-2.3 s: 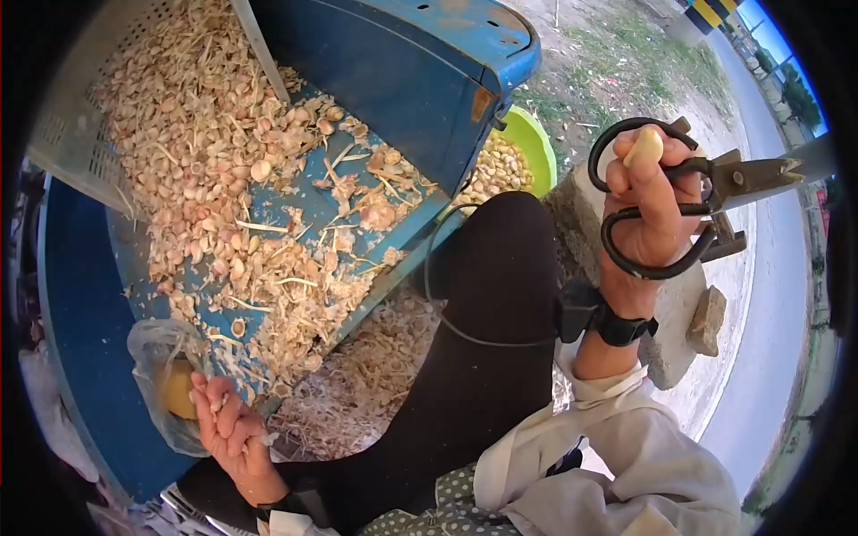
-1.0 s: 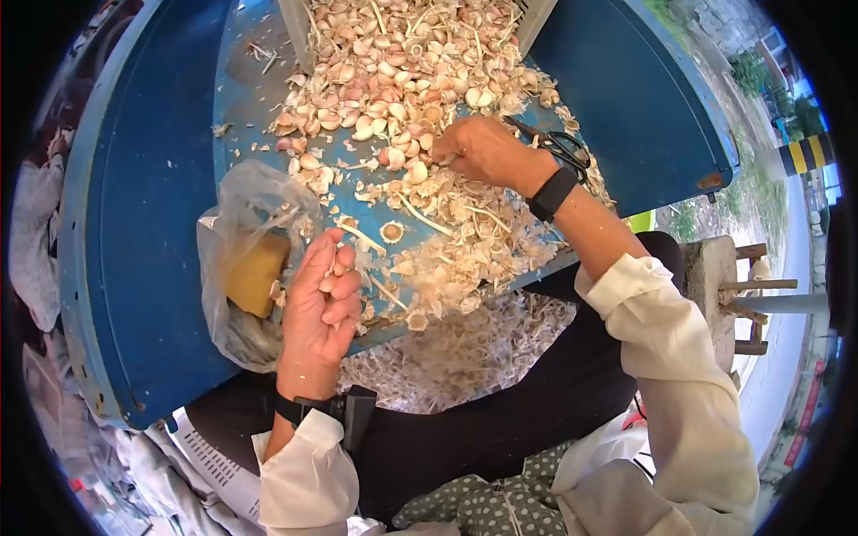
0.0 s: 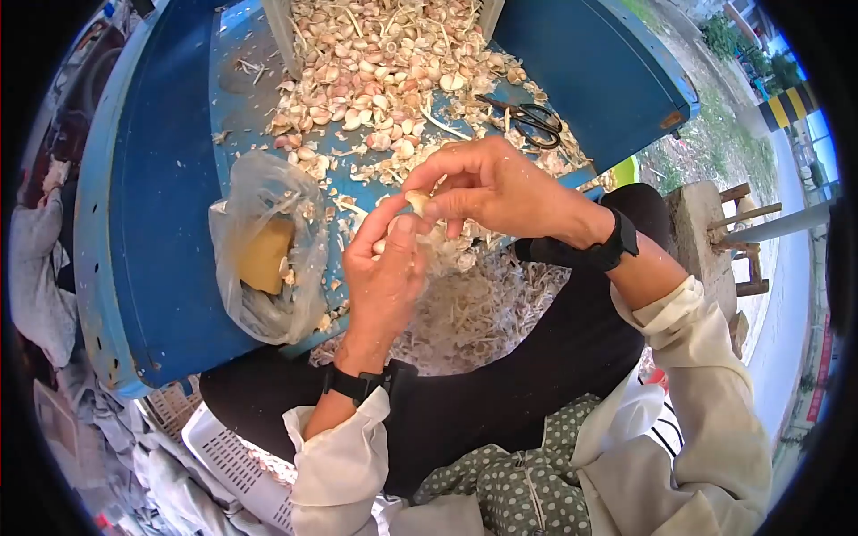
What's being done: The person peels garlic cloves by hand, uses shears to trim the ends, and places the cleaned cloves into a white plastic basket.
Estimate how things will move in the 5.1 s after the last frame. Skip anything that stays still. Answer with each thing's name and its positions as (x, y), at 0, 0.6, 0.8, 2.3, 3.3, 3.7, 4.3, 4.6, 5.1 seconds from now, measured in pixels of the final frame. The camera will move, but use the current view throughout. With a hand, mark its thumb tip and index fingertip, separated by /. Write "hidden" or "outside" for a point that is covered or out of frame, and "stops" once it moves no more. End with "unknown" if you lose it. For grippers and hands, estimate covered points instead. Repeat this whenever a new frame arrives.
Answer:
handful of garlic cloves: (383, 245) (375, 246) (378, 248) (372, 245) (386, 249) (378, 240) (371, 250) (368, 248) (364, 251)
left hand: (405, 218)/(414, 201) (354, 214)/(381, 213) (359, 216)/(378, 222) (399, 228)/(406, 229) (373, 214)/(393, 220) (358, 210)/(381, 196) (353, 221)/(369, 218) (349, 222)/(367, 220) (337, 229)/(355, 209)
right hand: (427, 207)/(409, 193) (484, 131)/(482, 128) (444, 132)/(438, 129) (405, 224)/(384, 220) (427, 131)/(419, 129) (402, 164)/(405, 150) (392, 248)/(383, 228) (493, 457)/(453, 447) (379, 189)/(370, 183)

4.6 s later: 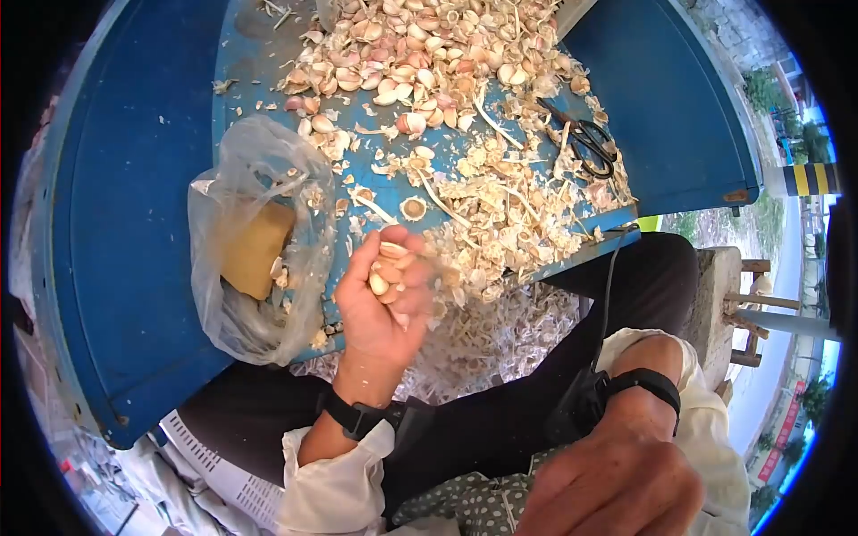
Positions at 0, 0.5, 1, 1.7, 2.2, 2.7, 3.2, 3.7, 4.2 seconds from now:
handful of garlic cloves: (389, 272) (384, 277) (382, 255) (390, 257) (389, 258) (413, 280) (415, 297) (385, 286) (359, 275)
left hand: (369, 234)/(393, 236) (352, 240)/(381, 221) (352, 222)/(382, 205) (363, 224)/(389, 207) (359, 227)/(386, 210) (386, 237)/(418, 222) (392, 249)/(414, 239) (359, 240)/(387, 228) (329, 238)/(350, 216)
right hand: outside (427, 216)/(415, 204) (426, 213)/(418, 200) (421, 202)/(418, 184) (444, 135)/(430, 124) (437, 252)/(418, 246) (419, 280)/(392, 265) (510, 460)/(516, 451) outside

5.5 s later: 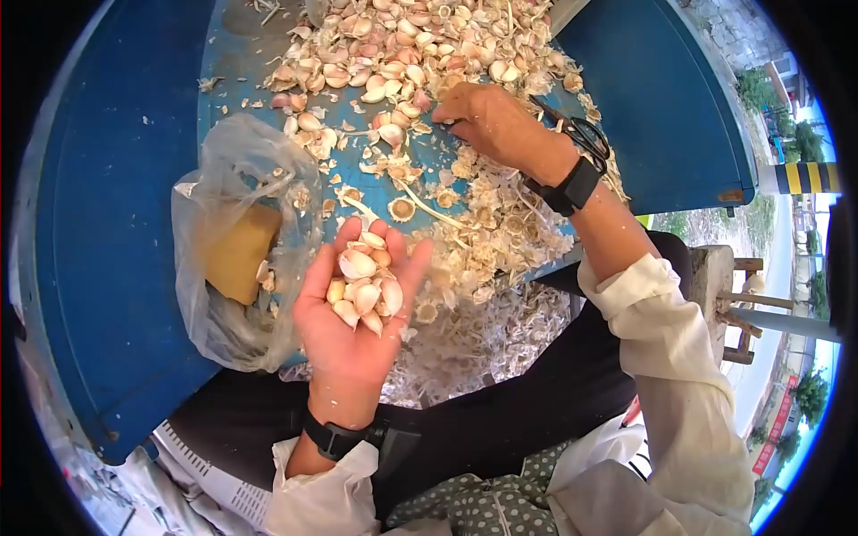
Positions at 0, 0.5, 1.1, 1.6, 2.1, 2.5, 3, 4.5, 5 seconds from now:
handful of garlic cloves: (365, 283) (387, 290) (209, 526) hidden hidden hidden hidden hidden hidden
handful of garlic cloves: hidden hidden hidden hidden hidden (363, 259) hidden (332, 252) (351, 255)
left hand: (327, 248)/(350, 222) (356, 247)/(388, 230) (185, 517)/(170, 497) (209, 499)/(209, 479) (416, 468)/(504, 457) (343, 201)/(381, 222) (316, 190)/(339, 186) (316, 206)/(338, 228) (338, 207)/(364, 228)
right hand: (449, 123)/(445, 115) (412, 238)/(418, 224) (657, 398)/(656, 335) unknown

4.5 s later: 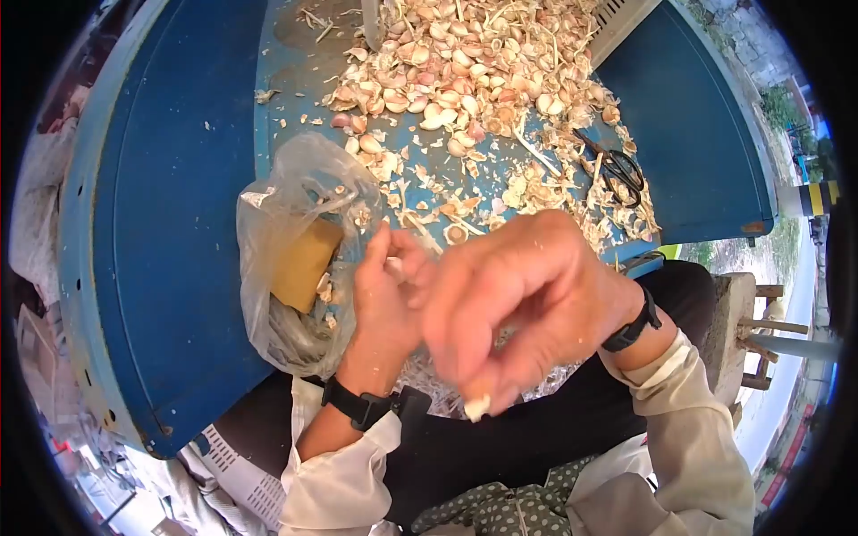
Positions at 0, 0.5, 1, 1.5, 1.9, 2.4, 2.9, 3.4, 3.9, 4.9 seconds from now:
handful of garlic cloves: (395, 269) (414, 274) (437, 278) (439, 271) (441, 264) (443, 257) hidden hidden hidden hidden
left hand: (382, 226)/(404, 248) (402, 228)/(429, 250) (402, 233)/(444, 235) (410, 217)/(437, 221) (415, 220)/(431, 213) (427, 221)/(446, 223) (451, 234)/(448, 215) (515, 404)/(523, 378) outside/(545, 525) (412, 225)/(434, 217)
right hand: (477, 375)/(457, 336) (626, 523)/(615, 476) (463, 247)/(448, 234) (475, 131)/(475, 128) (462, 219)/(460, 194) (479, 145)/(472, 125) (461, 227)/(445, 196) (550, 374)/(558, 359) (659, 512)/(626, 525) (453, 254)/(445, 240)

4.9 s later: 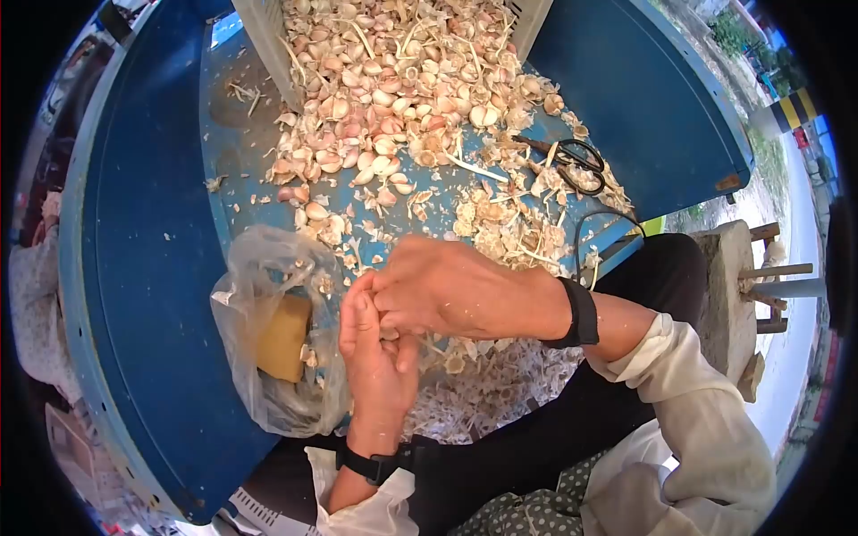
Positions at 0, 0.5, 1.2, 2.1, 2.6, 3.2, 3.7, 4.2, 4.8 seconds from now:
handful of garlic cloves: hidden hidden (360, 334) (370, 306) (375, 317) (381, 328) (376, 313) (379, 321) (386, 312)
left hand: (355, 296)/(377, 279) (360, 283)/(381, 281) (332, 295)/(342, 284) (338, 283)/(355, 269) (343, 289)/(358, 273) (348, 292)/(366, 275) (345, 287)/(361, 266) (345, 287)/(371, 266) (351, 286)/(375, 275)
right hand: (395, 315)/(385, 305) (418, 195)/(413, 187) (402, 185)/(395, 179) (387, 247)/(375, 232) (336, 273)/(314, 285) outside (365, 157)/(356, 149) (373, 295)/(363, 277) (392, 193)/(396, 192)

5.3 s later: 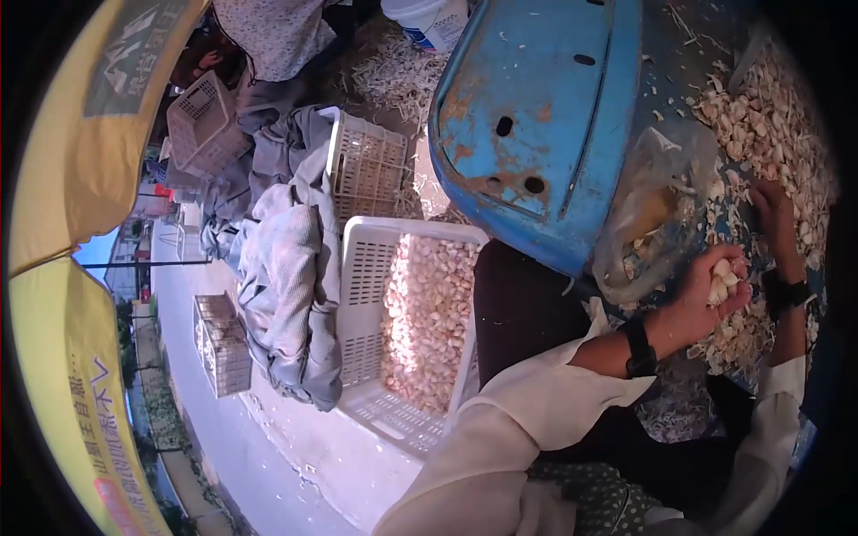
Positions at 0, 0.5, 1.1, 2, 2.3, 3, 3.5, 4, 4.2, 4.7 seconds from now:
handful of garlic cloves: (721, 281) (716, 282) (716, 284) (721, 274) (725, 277) (720, 288) (728, 284) (610, 390) (430, 407) hidden
left hand: (728, 244)/(736, 256) (722, 244)/(732, 252) (720, 245)/(735, 252) (721, 237)/(736, 242) (719, 238)/(742, 241) (712, 245)/(738, 247) (718, 243)/(739, 246) (605, 338)/(645, 341) (412, 381)/(425, 373) (406, 364)/(409, 352)
right hand: (759, 189)/(760, 185) (760, 236)/(761, 227) (752, 199)/(749, 192) unknown

